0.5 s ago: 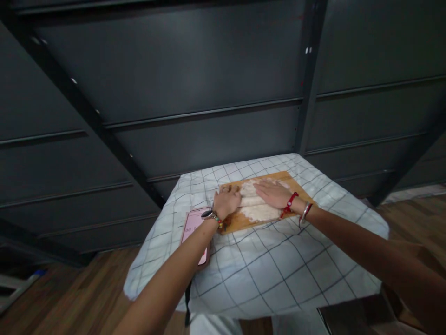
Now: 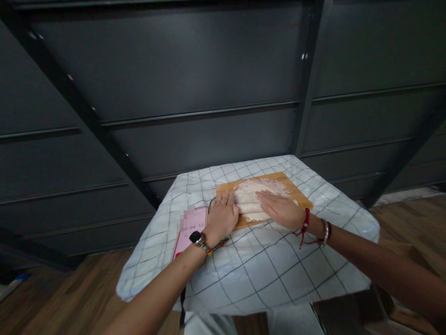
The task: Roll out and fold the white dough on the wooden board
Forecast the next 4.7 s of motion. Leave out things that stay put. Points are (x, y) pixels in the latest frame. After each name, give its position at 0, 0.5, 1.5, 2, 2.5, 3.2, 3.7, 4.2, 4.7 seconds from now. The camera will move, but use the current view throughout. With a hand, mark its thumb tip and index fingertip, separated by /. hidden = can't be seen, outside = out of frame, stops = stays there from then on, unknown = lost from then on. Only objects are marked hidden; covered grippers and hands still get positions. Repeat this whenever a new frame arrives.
wooden rolling pin: (254, 208) (254, 196) (256, 210) (253, 198) (255, 200) stops
left hand: (235, 205)/(232, 195) (236, 183)/(235, 178) (238, 212)/(237, 198) (236, 184)/(235, 181) (238, 193)/(238, 189) (237, 201)/(236, 199) (238, 201)/(238, 193) (247, 196)/(241, 190) (242, 195)/(238, 192)
right hand: (262, 205)/(256, 193) (257, 175)/(255, 172) (264, 207)/(261, 196) unknown

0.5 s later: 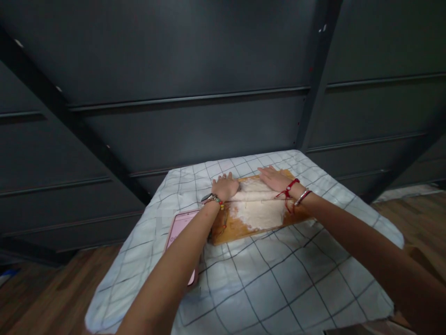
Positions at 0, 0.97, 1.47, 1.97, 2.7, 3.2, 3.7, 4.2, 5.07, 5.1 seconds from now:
wooden rolling pin: (255, 196) (259, 216) (254, 199) (257, 203) (259, 210) (257, 210) (257, 203) (257, 207) (260, 222) (260, 222)
left hand: (235, 181)/(234, 175) (238, 220)/(236, 201) (235, 184)/(234, 179) (237, 195)/(237, 189) (237, 206)/(235, 201) (237, 205)/(237, 194) (249, 199)/(241, 191) (242, 198)/(238, 193) (240, 210)/(237, 196) (239, 210)/(238, 195)
right hand: (259, 174)/(256, 169) (269, 213)/(264, 199) unknown

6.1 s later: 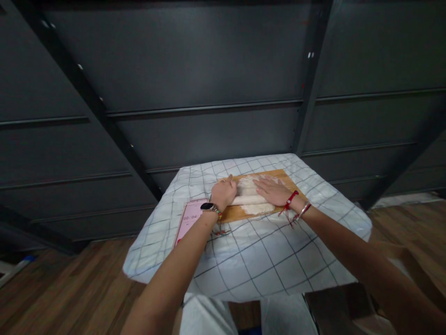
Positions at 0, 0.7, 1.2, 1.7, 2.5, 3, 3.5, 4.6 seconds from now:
left hand: (234, 183)/(231, 176) (236, 189)/(233, 180) (232, 178)/(230, 171) (252, 211)/(254, 195) (265, 222)/(261, 206) (259, 207)/(259, 205) (261, 214)/(262, 198) (263, 209)/(258, 192)
right hand: (257, 190)/(254, 182) (258, 194)/(254, 186) (253, 183)/(249, 180) (272, 216)/(263, 200) (264, 213)/(259, 202) (264, 208)/(260, 201) (264, 207)/(259, 201) (268, 208)/(263, 202)

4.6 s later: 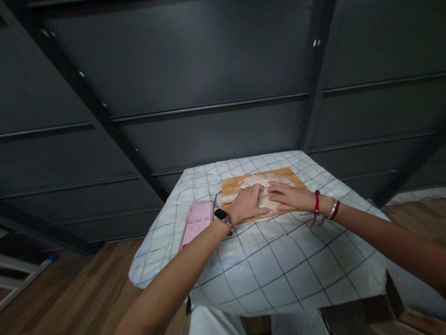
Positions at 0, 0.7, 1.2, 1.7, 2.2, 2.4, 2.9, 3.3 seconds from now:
left hand: (269, 211)/(263, 192) (268, 210)/(264, 181) (261, 209)/(258, 181) (259, 215)/(259, 179) (255, 205)/(257, 180) (254, 191)/(257, 179) (248, 187)/(247, 178) (251, 198)/(250, 183)
right hand: (275, 210)/(269, 203) (269, 208)/(259, 179) (268, 205)/(263, 191) (269, 210)/(262, 191) (271, 192)/(265, 184) (272, 185)/(273, 188) (268, 193)/(271, 184) (275, 195)/(274, 188)

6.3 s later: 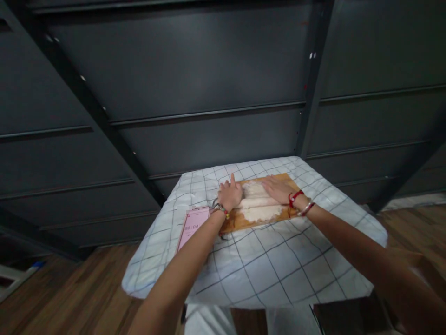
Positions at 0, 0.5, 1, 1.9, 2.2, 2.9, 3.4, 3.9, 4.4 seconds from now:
wooden rolling pin: (257, 203) (258, 204) (257, 205) (257, 197) (254, 209) (257, 200) (254, 197) (250, 188) (248, 187)

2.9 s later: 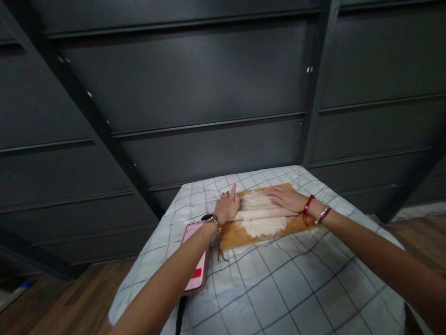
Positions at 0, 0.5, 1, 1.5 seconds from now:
wooden rolling pin: (260, 213) (257, 210) (252, 200) (251, 199)
left hand: (237, 197)/(235, 186) (235, 189)/(232, 179) stops
right hand: (269, 201)/(263, 199) (267, 210)/(272, 208) (265, 184)/(268, 185) (262, 201)/(264, 195)

